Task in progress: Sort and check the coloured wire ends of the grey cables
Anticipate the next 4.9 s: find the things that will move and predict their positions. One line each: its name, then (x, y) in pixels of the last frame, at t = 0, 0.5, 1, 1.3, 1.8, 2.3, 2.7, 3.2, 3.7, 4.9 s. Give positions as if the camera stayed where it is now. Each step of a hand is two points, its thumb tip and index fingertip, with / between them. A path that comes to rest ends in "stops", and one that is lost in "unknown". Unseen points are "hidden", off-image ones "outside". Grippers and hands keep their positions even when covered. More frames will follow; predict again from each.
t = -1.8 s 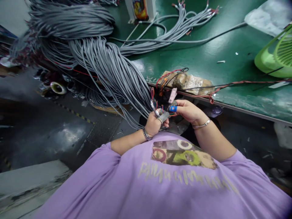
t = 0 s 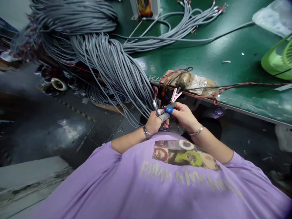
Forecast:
grey cable with coloured wire ends: (158, 111) (153, 110) (154, 111) (154, 110) (152, 107) (156, 110) (153, 107) (157, 101) (159, 100) (158, 106)
left hand: (171, 114)/(168, 118) (167, 109)/(163, 114) (168, 109)/(164, 115) (168, 109)/(164, 115) (166, 106)/(163, 111) (171, 111)/(165, 117) (169, 109)/(163, 113) (169, 106)/(164, 109) (171, 105)/(164, 110) (173, 106)/(167, 111)

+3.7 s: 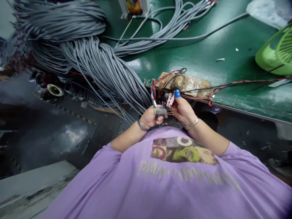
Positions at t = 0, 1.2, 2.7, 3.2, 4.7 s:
grey cable with coloured wire ends: (155, 105) (154, 111) (154, 110) (151, 112) (150, 112)

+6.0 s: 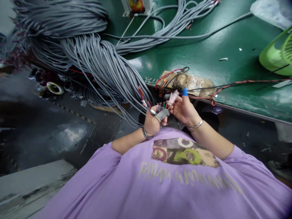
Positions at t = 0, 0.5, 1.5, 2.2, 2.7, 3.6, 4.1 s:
grey cable with coloured wire ends: (153, 112) (154, 109) (151, 112) (163, 114) (161, 112) (155, 110) (153, 110)
left hand: (167, 109)/(165, 113) (168, 105)/(165, 110) (163, 108)/(167, 111) (177, 122)/(172, 122) (171, 113)/(169, 113) (169, 112)/(165, 119) (167, 111)/(162, 119)
right hand: (183, 86)/(170, 98) (183, 89)/(172, 100) (184, 95)/(178, 101) (169, 114)/(172, 113) (169, 114)/(173, 115) (167, 111)/(170, 113) (166, 113)/(169, 112)

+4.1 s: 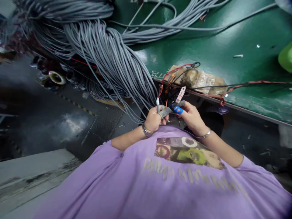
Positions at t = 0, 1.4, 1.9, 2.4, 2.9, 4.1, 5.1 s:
grey cable with coloured wire ends: (159, 106) (159, 106) (158, 105) (157, 106) (156, 105) (164, 106) (165, 102)
left hand: (173, 107)/(167, 116) (171, 107)/(167, 115) (170, 107)/(167, 115) (170, 108)/(165, 114) (169, 107)/(164, 113) (175, 116)/(170, 119) (178, 109)/(174, 114)
right hand: (172, 110)/(175, 110) (173, 109)/(174, 108) (172, 109)/(176, 110) (174, 106)/(176, 109) (173, 109)/(177, 110) (179, 105)/(177, 106) (190, 86)/(178, 98)

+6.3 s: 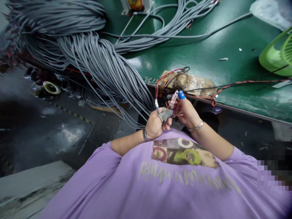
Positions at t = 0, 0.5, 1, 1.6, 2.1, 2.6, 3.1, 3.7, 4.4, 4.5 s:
right hand: (179, 88)/(171, 99) (179, 87)/(171, 97) (182, 88)/(171, 99) (180, 86)/(169, 97) (182, 88)/(171, 98) (181, 87)/(171, 99) (184, 88)/(175, 100) (181, 85)/(172, 95) (185, 85)/(170, 98) (187, 85)/(171, 98)

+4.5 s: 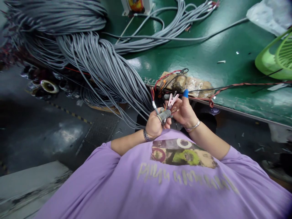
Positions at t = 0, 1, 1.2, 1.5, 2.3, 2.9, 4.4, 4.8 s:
grey cable with coloured wire ends: (155, 108) (154, 108) (155, 108) (153, 109) (155, 107) (154, 111) (152, 113) (156, 114)
left hand: (172, 110)/(166, 116) (170, 108)/(165, 114) (171, 109)/(166, 116) (168, 111)/(163, 117) (169, 106)/(163, 112) (169, 111)/(164, 117) (167, 112)/(167, 120) (172, 116)/(168, 122)
right hand: (186, 86)/(170, 98) (179, 88)/(169, 96) (180, 88)/(167, 99) (184, 90)/(172, 101) (176, 92)/(171, 97) (185, 90)/(171, 103) (169, 110)/(169, 112) (165, 112)/(168, 112)

